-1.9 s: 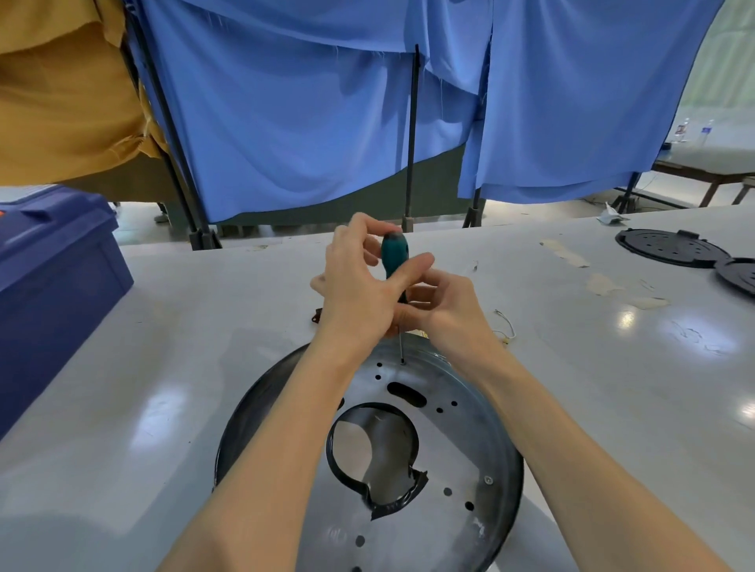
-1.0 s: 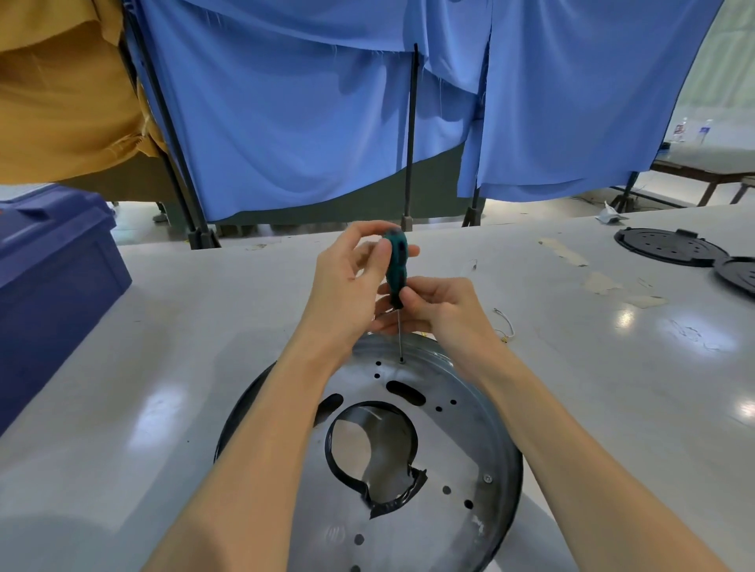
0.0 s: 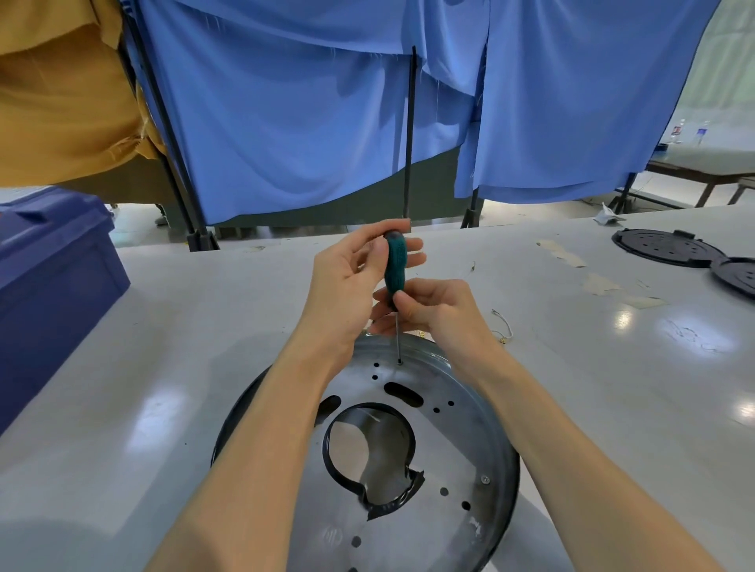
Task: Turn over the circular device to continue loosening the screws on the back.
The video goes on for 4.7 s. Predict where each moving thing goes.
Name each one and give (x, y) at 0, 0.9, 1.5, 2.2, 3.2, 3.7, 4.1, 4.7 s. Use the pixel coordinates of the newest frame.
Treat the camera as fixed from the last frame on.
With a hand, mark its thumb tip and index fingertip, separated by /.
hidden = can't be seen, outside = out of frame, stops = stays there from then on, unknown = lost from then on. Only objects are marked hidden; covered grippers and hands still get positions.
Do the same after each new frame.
left hand: (385, 237)/(409, 221) (390, 232)/(409, 212) (402, 237)/(400, 189) (407, 250)/(403, 215) (389, 242)/(397, 216) (407, 253)/(402, 215) (389, 244)/(404, 221) (411, 254)/(413, 227)

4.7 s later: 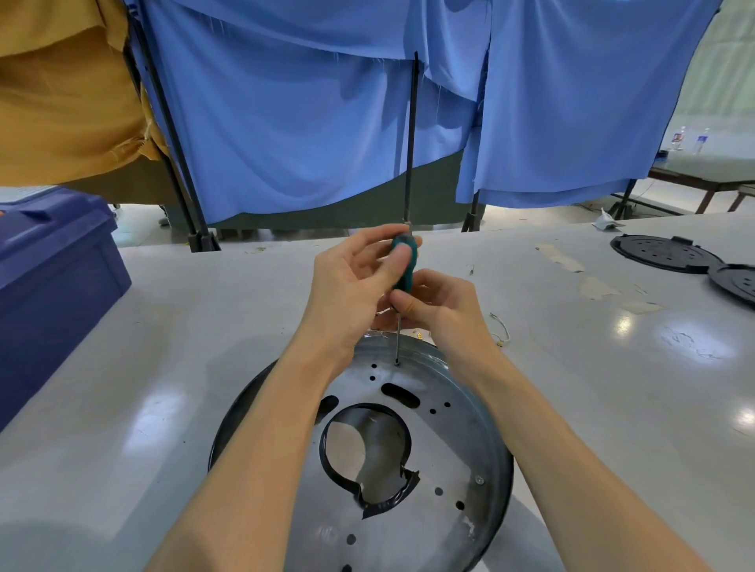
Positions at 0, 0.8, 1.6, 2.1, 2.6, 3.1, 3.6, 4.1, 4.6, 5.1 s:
teal-handled screwdriver: (403, 283) (410, 280) (452, 263) (437, 289) (418, 319) (418, 321) (430, 307) (464, 297) (471, 348) (457, 333)
circular metal device with black rim: (361, 459) (361, 459) (361, 459) (361, 459) (359, 462) (356, 464) (359, 462) (359, 462) (357, 463) (331, 447)
left hand: (408, 257)/(411, 230) (369, 312)/(379, 305) (402, 360)/(401, 351) (383, 358)/(392, 338) (391, 352)/(401, 327) (392, 348)/(395, 348) (390, 317)/(385, 316) (403, 319)/(404, 298) (366, 334)/(391, 337) (356, 312)/(357, 326)
right hand: (390, 295)/(386, 290) (399, 287)/(399, 272) (449, 260)/(447, 250) (426, 297)/(437, 277) (405, 326)/(416, 315) (408, 333)/(416, 323) (402, 320)/(427, 303) (454, 318)/(451, 318) (462, 366)/(479, 364) (450, 352)/(457, 351)

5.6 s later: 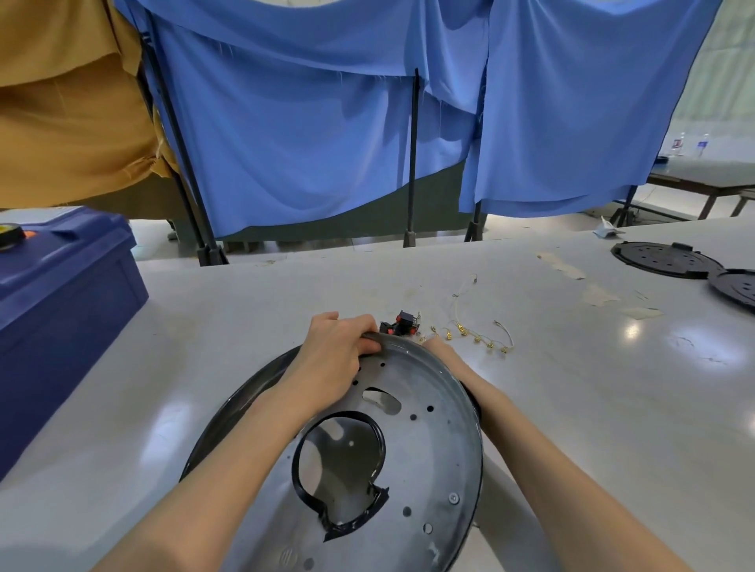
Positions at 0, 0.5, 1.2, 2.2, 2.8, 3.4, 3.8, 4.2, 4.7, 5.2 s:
teal-handled screwdriver: (472, 344) (480, 348) (438, 345) (490, 287) (454, 313) (432, 312) (407, 300) (384, 300) (394, 303) (401, 300)
circular metal device with black rim: (335, 467) (347, 474) (379, 468) stops
left hand: (368, 329)/(375, 342) (364, 347)/(389, 347) (373, 356)/(365, 337) (363, 341)/(349, 350) (347, 355)/(357, 345) (382, 285)/(390, 269) (410, 247)/(431, 254) (404, 244)/(381, 260) (424, 253)/(403, 255) (414, 255)/(409, 248)
right hand: (415, 354)/(421, 360) (466, 363)/(489, 366) (412, 368)/(443, 369) (479, 262)/(445, 294) (427, 312)/(431, 333) (409, 311)/(414, 337) (385, 309)/(395, 325) (385, 320)/(379, 322) (380, 318)/(386, 306) (390, 321)/(390, 317)

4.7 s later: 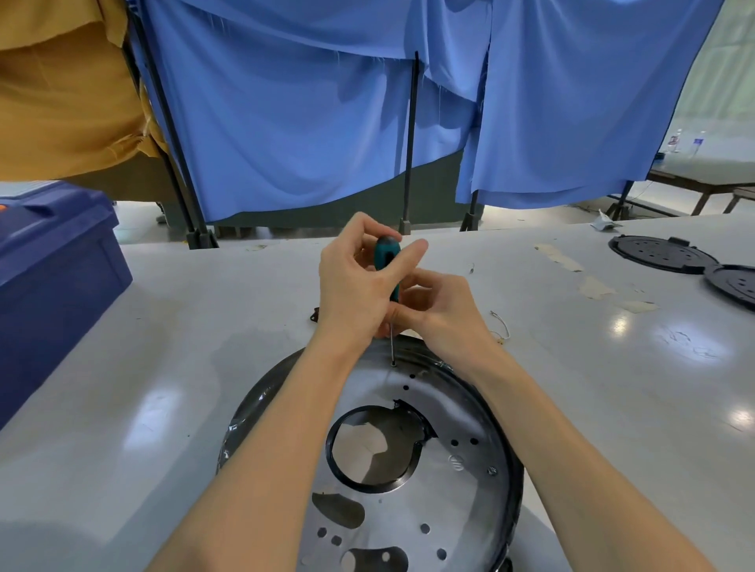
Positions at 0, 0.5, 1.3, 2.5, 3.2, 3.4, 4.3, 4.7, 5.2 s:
left hand: (424, 236)/(401, 239) (413, 238)/(408, 231) (426, 254)/(397, 237) (421, 240)/(395, 236) (414, 240)/(405, 229) (409, 232)/(428, 225) (409, 256)/(402, 212) (407, 250)/(407, 224) (400, 244)/(412, 231)
right hand: (375, 305)/(382, 293) (386, 309)/(385, 304) (380, 298)/(385, 280) (375, 307)/(378, 282) (380, 305)/(384, 295) (393, 306)/(380, 302) (378, 304)/(385, 294) (387, 303)/(389, 301) (387, 300)/(384, 290)

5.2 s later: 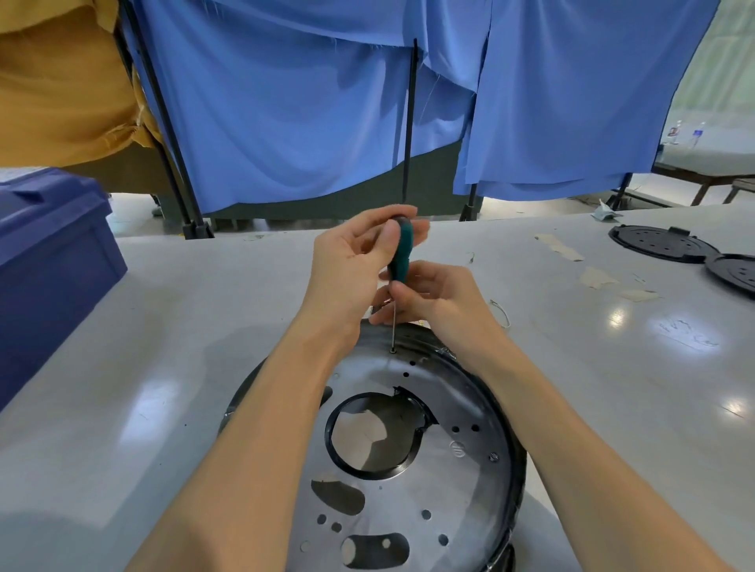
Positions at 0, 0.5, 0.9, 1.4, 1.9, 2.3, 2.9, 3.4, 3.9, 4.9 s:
teal-handled screwdriver: (398, 269) (397, 272) (402, 269) (392, 275) (399, 271) (396, 271) (397, 269) (403, 268) (402, 268) (470, 239)
left hand: (401, 227)/(413, 214) (415, 234)/(411, 211) (394, 206)/(417, 205) (419, 233)/(398, 216) (395, 211)/(415, 214) (408, 226)/(408, 218) (395, 234)/(401, 217) (403, 225)/(412, 208) (388, 219)/(414, 216) (387, 329)/(383, 324)
right hand: (387, 286)/(384, 276) (384, 284)/(379, 282) (396, 281)/(385, 283) (378, 290)/(385, 271) (393, 285)/(379, 280) (385, 278)/(384, 272) (388, 281)/(385, 269) (393, 281)/(383, 278) (397, 283)/(385, 276) (454, 249)/(454, 244)

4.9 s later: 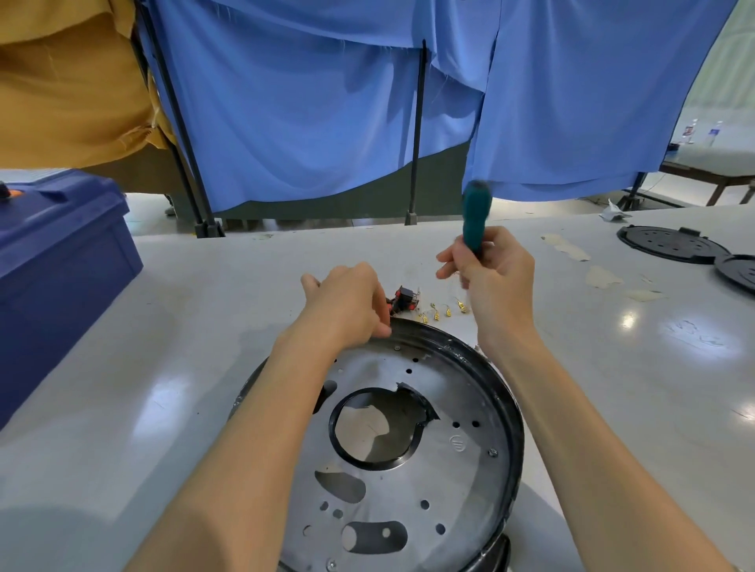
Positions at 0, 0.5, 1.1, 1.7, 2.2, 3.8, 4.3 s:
teal-handled screwdriver: (472, 238) (443, 305) (445, 305) (444, 305) (449, 298) (453, 312) hidden
circular metal device with black rim: (374, 439) (373, 439) (372, 439) (370, 437) (369, 438) (361, 424) (353, 417)
left hand: (391, 325)/(387, 320) (398, 334)/(398, 336) (397, 329)/(401, 311) (407, 316)/(411, 307) (388, 276)/(383, 271) (383, 303)/(381, 311) (371, 293)/(367, 307)
right hand: (456, 247)/(457, 242) (420, 309)/(425, 311) (423, 307)/(426, 312) (421, 309)/(435, 324) (420, 300)/(415, 316) (451, 345)/(459, 345) unknown

